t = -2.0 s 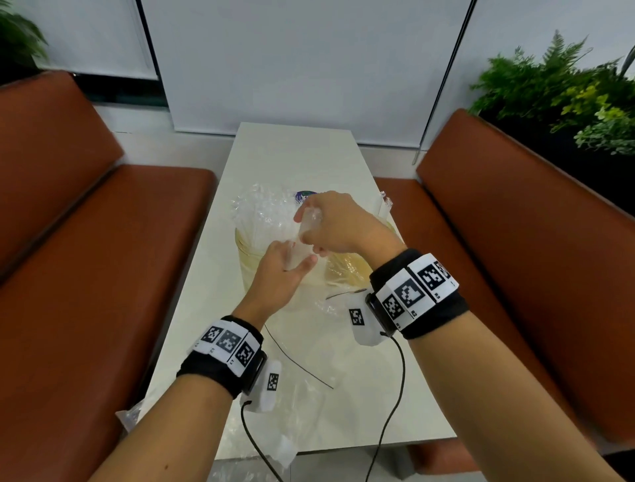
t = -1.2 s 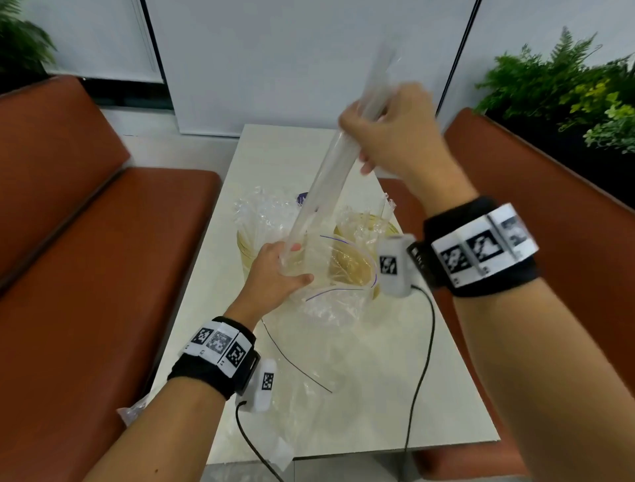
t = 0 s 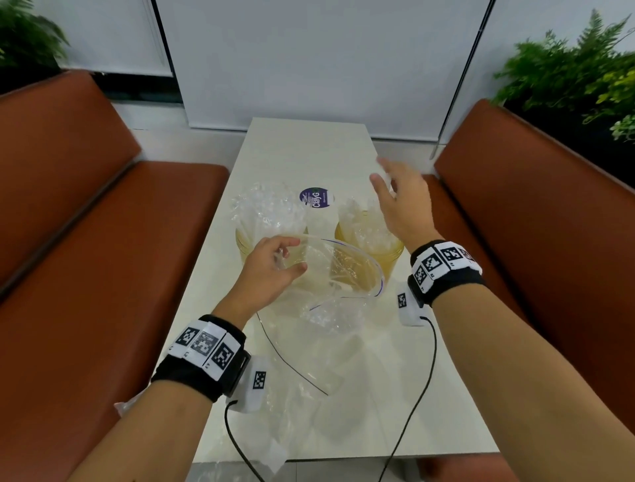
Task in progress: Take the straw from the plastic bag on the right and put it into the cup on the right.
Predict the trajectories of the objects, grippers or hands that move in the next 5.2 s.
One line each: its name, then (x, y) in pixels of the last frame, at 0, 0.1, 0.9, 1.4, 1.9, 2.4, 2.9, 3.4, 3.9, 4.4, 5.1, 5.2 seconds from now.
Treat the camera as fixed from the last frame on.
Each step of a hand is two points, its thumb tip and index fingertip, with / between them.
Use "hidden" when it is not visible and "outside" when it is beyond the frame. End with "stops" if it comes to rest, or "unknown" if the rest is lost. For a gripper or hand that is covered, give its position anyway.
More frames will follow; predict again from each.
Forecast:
clear zip bag with blue seal: (335, 290) (334, 291) (328, 306) (340, 310) (337, 309) (340, 312) (356, 309) (358, 306) (364, 308) (368, 300) (364, 316) (370, 317)
bundle of wrapped straws: hidden hidden hidden (338, 282) (311, 242) (329, 200) (387, 186) hidden hidden hidden hidden hidden
left hand: (306, 263)/(301, 240) (305, 264)/(301, 239) (306, 288)/(307, 248) (342, 307)/(322, 251) (338, 263)/(325, 255) (342, 285)/(321, 259) (338, 283)/(325, 257) (339, 278)/(329, 255) (333, 286)/(337, 251) (343, 296)/(352, 258) (366, 306)/(354, 251) (375, 306)/(361, 256)
right hand: (372, 175)/(382, 162) (371, 194)/(373, 197) (344, 304)/(355, 309) (353, 273)/(361, 273) (287, 236)/(318, 216) (313, 178)/(336, 192) (377, 164)/(391, 176) (359, 170)/(395, 134) (363, 190)/(368, 201) (351, 313)/(363, 310) (389, 278)/(378, 273) (384, 271)/(371, 261)

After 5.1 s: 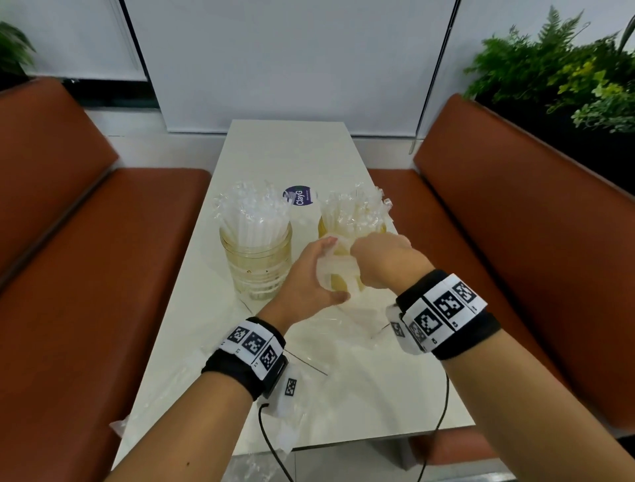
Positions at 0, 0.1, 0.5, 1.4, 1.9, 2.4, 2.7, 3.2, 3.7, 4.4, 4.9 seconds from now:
bundle of wrapped straws: (342, 270) (342, 269) (340, 233) (391, 138) (371, 191) hidden hidden hidden hidden hidden hidden
bundle of wrapped straws: hidden hidden hidden hidden hidden hidden hidden hidden (344, 317) (348, 233) (394, 98)
left hand: (350, 294)/(336, 242) (359, 293)/(344, 247) (346, 255)/(343, 243) (351, 284)/(333, 252) (345, 273)/(329, 247) (341, 272)/(330, 247) (332, 283)/(335, 242) (335, 296)/(343, 245) (330, 299)/(336, 248) (345, 254)/(340, 252) (347, 281)/(335, 251)
right hand: (371, 265)/(361, 262) (365, 258)/(353, 250) (330, 226)/(347, 180) (380, 106)/(389, 127) (338, 199)/(373, 177) (347, 195)/(346, 183) (339, 201)/(340, 187) (338, 303)/(362, 303) (346, 326)/(354, 315) (337, 241)/(356, 204) (387, 61)/(393, 77)

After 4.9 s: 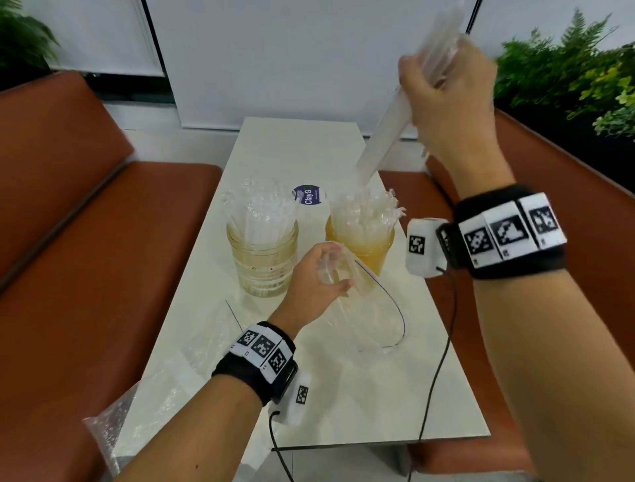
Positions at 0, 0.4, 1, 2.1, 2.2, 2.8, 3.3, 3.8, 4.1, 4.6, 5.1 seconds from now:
clear zip bag with blue seal: (363, 306) (363, 305) (362, 304) (364, 304) (366, 308) (365, 308) (362, 306) (367, 304) (366, 297) (371, 292) (373, 302)
bundle of wrapped straws: (407, 99) (369, 208) hidden hidden hidden hidden hidden hidden hidden hidden hidden
bundle of wrapped straws: hidden hidden hidden hidden (356, 293) (351, 237) (370, 197) (391, 142) (383, 166) (369, 183) (362, 214)
left hand: (351, 282)/(341, 252) (347, 273)/(338, 245) (339, 279)/(342, 237) (352, 305)/(358, 249) (366, 315)/(363, 252) (360, 266)/(349, 246) (386, 284)/(354, 243) (364, 289)/(344, 249) (355, 280)/(336, 246) (350, 269)/(341, 243) (350, 271)/(351, 249)
right hand: (401, 60)/(406, 77) (357, 193)/(375, 198) (358, 194)/(364, 193) (370, 311)/(373, 304) (373, 303)/(377, 295) (338, 210)/(386, 149) (345, 197)/(356, 192) (371, 130)/(387, 120) (363, 164)/(374, 166) (342, 182)/(370, 181) (349, 172)/(352, 176)

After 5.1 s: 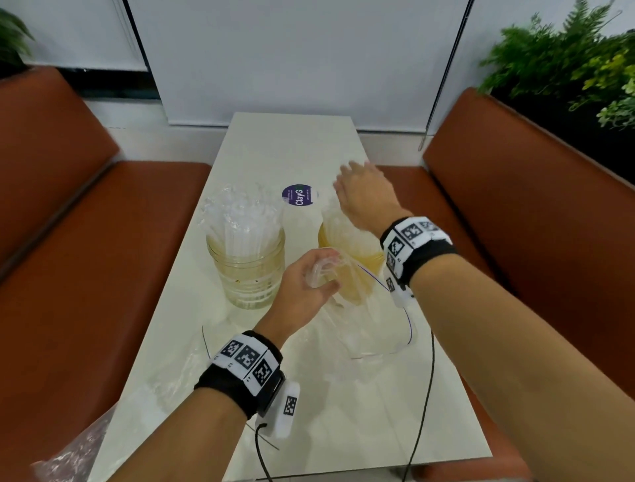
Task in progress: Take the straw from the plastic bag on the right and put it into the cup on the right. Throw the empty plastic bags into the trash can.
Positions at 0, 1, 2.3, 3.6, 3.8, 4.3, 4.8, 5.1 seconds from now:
clear zip bag with blue seal: (365, 318) (349, 323) (356, 328) (353, 287) (368, 281) (304, 270) (213, 360) (163, 433)
left hand: (339, 284)/(340, 260) (315, 307)/(341, 242) (332, 303)/(344, 259) (313, 274)/(319, 223) (302, 238)/(324, 221) (217, 249)/(230, 256) (87, 371)/(103, 391) (87, 468)/(77, 472)
right hand: (337, 176)/(341, 179) (348, 278)/(354, 274) (363, 167)/(379, 138) (339, 220)/(340, 203) (375, 213)/(363, 219) (382, 215)/(373, 216) (285, 269)/(299, 273) (221, 319)/(220, 333)

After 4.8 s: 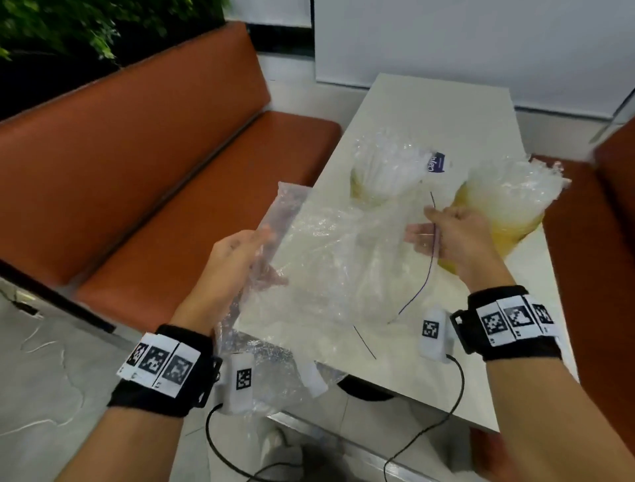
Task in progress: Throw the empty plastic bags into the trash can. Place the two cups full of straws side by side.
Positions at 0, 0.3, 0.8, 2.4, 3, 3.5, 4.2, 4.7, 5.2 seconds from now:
clear zip bag with blue seal: (352, 260) (297, 305) (301, 311) (374, 292) (338, 277) hidden hidden (263, 303) hidden
clear plastic bag with white label: (283, 323) (283, 323) (283, 348) (354, 297) (334, 283) hidden hidden (263, 306) hidden
left hand: (279, 229)/(278, 252) (248, 306)/(240, 307) (247, 330)/(242, 316) (326, 269)/(319, 267) (296, 276)/(305, 265) unknown
right hand: (428, 208)/(441, 214) (358, 236)/(351, 249) (341, 309)/(372, 273) (413, 303)/(404, 208) (387, 284)/(384, 274) unknown

